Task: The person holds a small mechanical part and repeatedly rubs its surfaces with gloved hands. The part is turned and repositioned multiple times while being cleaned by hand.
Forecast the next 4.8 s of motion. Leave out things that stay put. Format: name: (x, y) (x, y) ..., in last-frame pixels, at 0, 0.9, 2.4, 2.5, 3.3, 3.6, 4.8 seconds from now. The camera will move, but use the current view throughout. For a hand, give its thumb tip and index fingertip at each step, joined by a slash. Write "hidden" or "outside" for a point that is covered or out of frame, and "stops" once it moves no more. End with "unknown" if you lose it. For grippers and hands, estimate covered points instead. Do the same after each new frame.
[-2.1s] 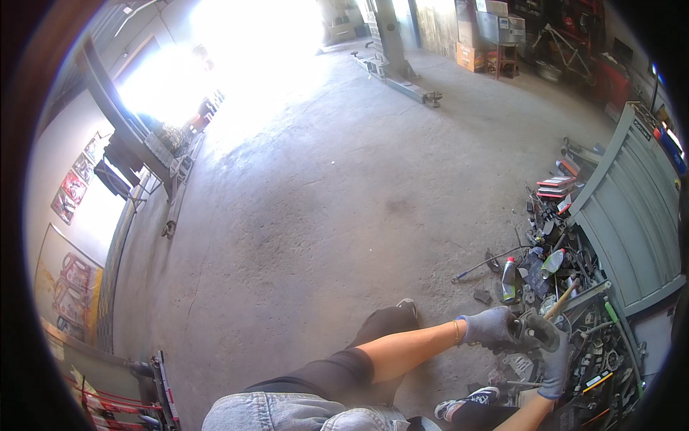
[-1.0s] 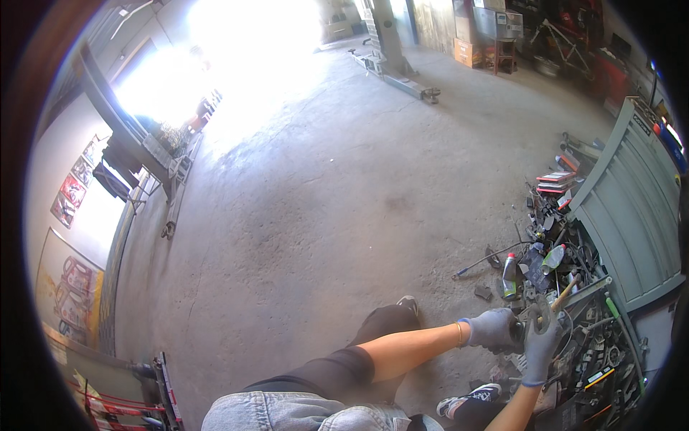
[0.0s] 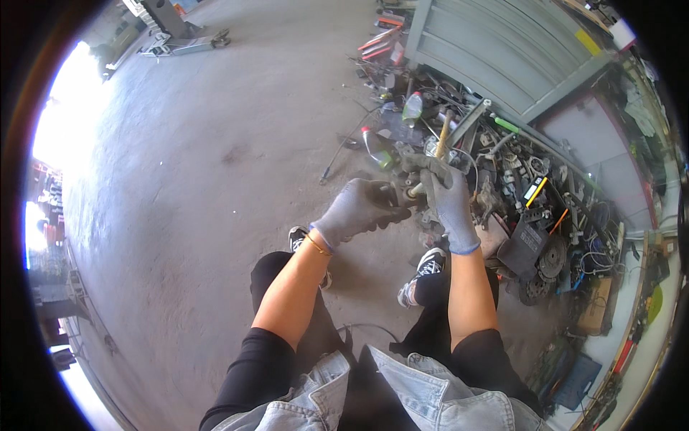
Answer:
left hand: (412, 214)/(402, 210) (407, 202)/(398, 202) (421, 220)/(411, 220) (420, 221)/(410, 220) (416, 222)/(412, 200) (412, 216)/(410, 195) (397, 188)/(399, 175)
right hand: (422, 171)/(411, 163) (409, 190)/(418, 167) (409, 182)/(411, 163) (409, 182)/(411, 163) (423, 214)/(412, 169) stops

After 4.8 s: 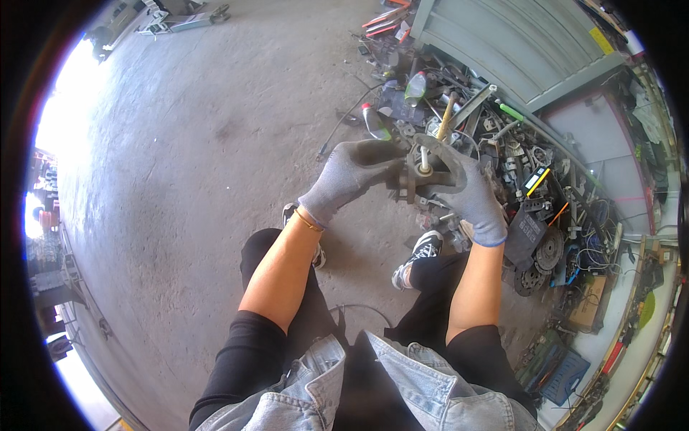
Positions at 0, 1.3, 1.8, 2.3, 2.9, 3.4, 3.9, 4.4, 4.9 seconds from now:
small gray metal part with protruding stud: (417, 175) (421, 170) (416, 171) (409, 167) (406, 159) (419, 168) (417, 169) (416, 171) (409, 159)
left hand: (399, 167)/(400, 153) (413, 197)/(411, 164) (403, 197)/(403, 168) (396, 190)/(394, 167) (398, 179)/(387, 163) (405, 180)/(395, 169) stops
right hand: (424, 192)/(418, 140) (426, 191)/(424, 143) (426, 180)/(427, 145) (427, 174)/(439, 154) (417, 165)/(428, 151) (447, 178)/(451, 161) (439, 178)/(449, 163) (432, 179)/(442, 160) (427, 165)/(425, 141)

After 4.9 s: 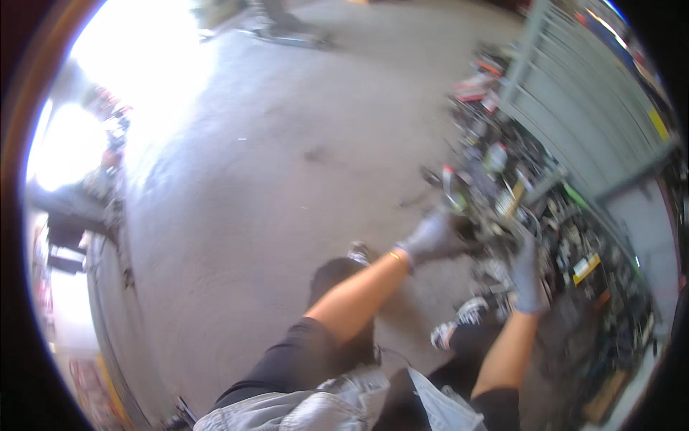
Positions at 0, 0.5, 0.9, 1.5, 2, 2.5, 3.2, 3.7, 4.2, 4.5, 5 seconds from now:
small gray metal part with protruding stud: (483, 230) (488, 237) (490, 238) (487, 239) (486, 240) (488, 240) (491, 240) (485, 241) (480, 242) stops
left hand: (480, 248)/(470, 238) (477, 249)/(475, 234) (480, 238)/(479, 224) (479, 223)/(476, 229) (478, 227)/(476, 225) (480, 257)/(480, 242) (485, 249)/(482, 229) (482, 228)/(481, 224) (482, 227)/(478, 228) (478, 229)/(475, 231) (475, 226)/(478, 221)
right hand: (497, 238)/(499, 216) (493, 235)/(497, 233) (493, 238)/(498, 231) (489, 240)/(497, 231) (493, 237)/(498, 230) (495, 238)/(501, 232) (497, 237)/(500, 228) (495, 245)/(496, 228) (489, 242)/(490, 230) (484, 237)/(489, 231) (485, 230)/(489, 230)

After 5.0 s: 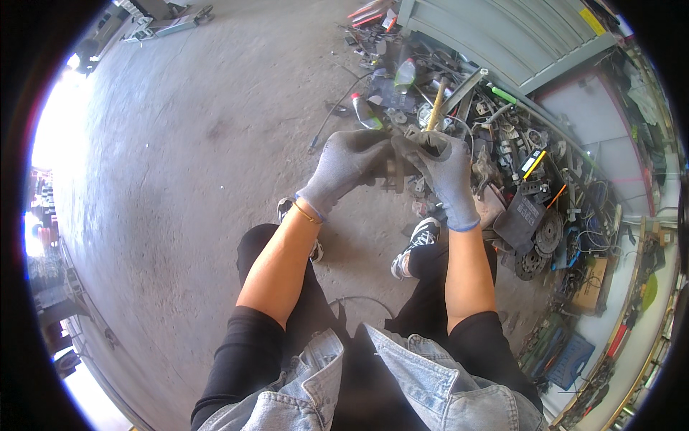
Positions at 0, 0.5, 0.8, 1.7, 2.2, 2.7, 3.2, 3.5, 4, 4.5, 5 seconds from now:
small gray metal part with protruding stud: (397, 163) (403, 155) (406, 154) (408, 151) (410, 160) (405, 152) (401, 145) (406, 156) (407, 156) (408, 152) (407, 159)
left hand: (386, 145)/(390, 138) (399, 179)/(397, 151) (396, 175)/(390, 146) (404, 188)/(396, 159) (400, 186)/(398, 156) (392, 177)/(390, 146) (388, 164)/(382, 133) (391, 177)/(390, 146) (397, 177)/(394, 151) (401, 177)/(398, 154) (390, 180)/(389, 152)
right hand: (398, 146)/(404, 145) (407, 149)/(414, 146) (414, 146)/(414, 140) (412, 142)/(416, 132) (424, 181)/(413, 143) (424, 165)/(422, 132) (407, 154)/(407, 127) (428, 176)/(423, 137) (418, 166)/(411, 136) (412, 140)/(411, 123) (423, 164)/(411, 140)

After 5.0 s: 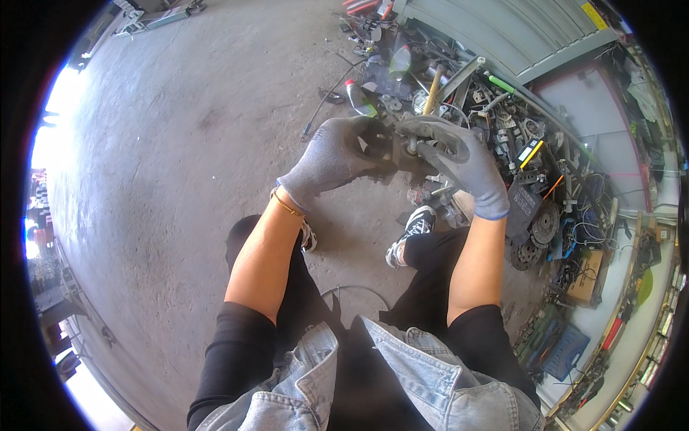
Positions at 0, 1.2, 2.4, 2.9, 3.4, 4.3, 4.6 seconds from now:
small gray metal part with protruding stud: (403, 145) (403, 137) (410, 138) (412, 141) (401, 122) (399, 124) (401, 131)
left hand: (385, 167)/(384, 139) (383, 151)/(380, 116) (395, 159)/(393, 124) (396, 165)/(397, 130) (394, 141)/(382, 115) (400, 138)/(383, 127) (400, 147)/(384, 136)
right hand: (419, 151)/(407, 126) (417, 158)/(415, 113) (392, 162)/(418, 106) (426, 118)/(431, 95) (424, 125)/(419, 102) (408, 126)/(414, 104) (430, 147)/(432, 107)

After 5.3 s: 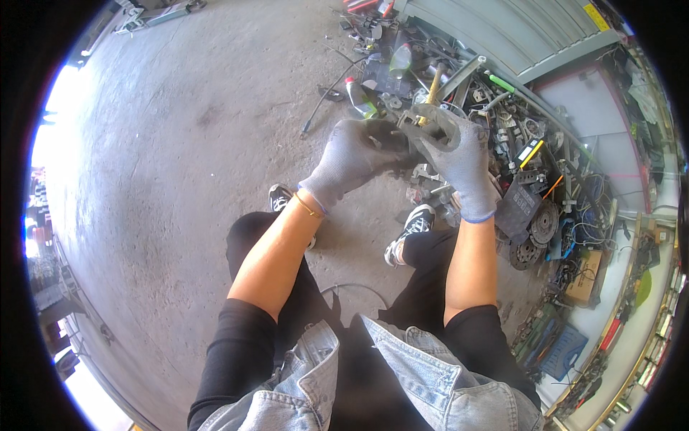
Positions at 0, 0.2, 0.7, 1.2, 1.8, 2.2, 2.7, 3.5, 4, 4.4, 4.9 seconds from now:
small gray metal part with protruding stud: (410, 136) (416, 145) (407, 133) (406, 131) (404, 133) (398, 127) (408, 144) (414, 147) (404, 127) (398, 126) (409, 139)
left hand: (409, 159)/(396, 142) (412, 163)/(401, 144) (402, 152)/(384, 136) (396, 151)/(385, 136) (396, 149)/(380, 133) (390, 144)/(378, 125) (400, 162)/(387, 140) (403, 162)/(392, 142) (397, 145)/(381, 129) (395, 139)/(377, 122) (402, 155)/(385, 142)
right hand: (417, 136)/(415, 112) (426, 130)/(425, 106) (424, 142)/(419, 112) (418, 148)/(417, 108) (411, 147)/(424, 110) (415, 148)/(418, 111) (435, 160)/(433, 125) (429, 126)/(421, 102) (428, 130)/(423, 105) (407, 135)/(418, 107) (438, 154)/(438, 107)

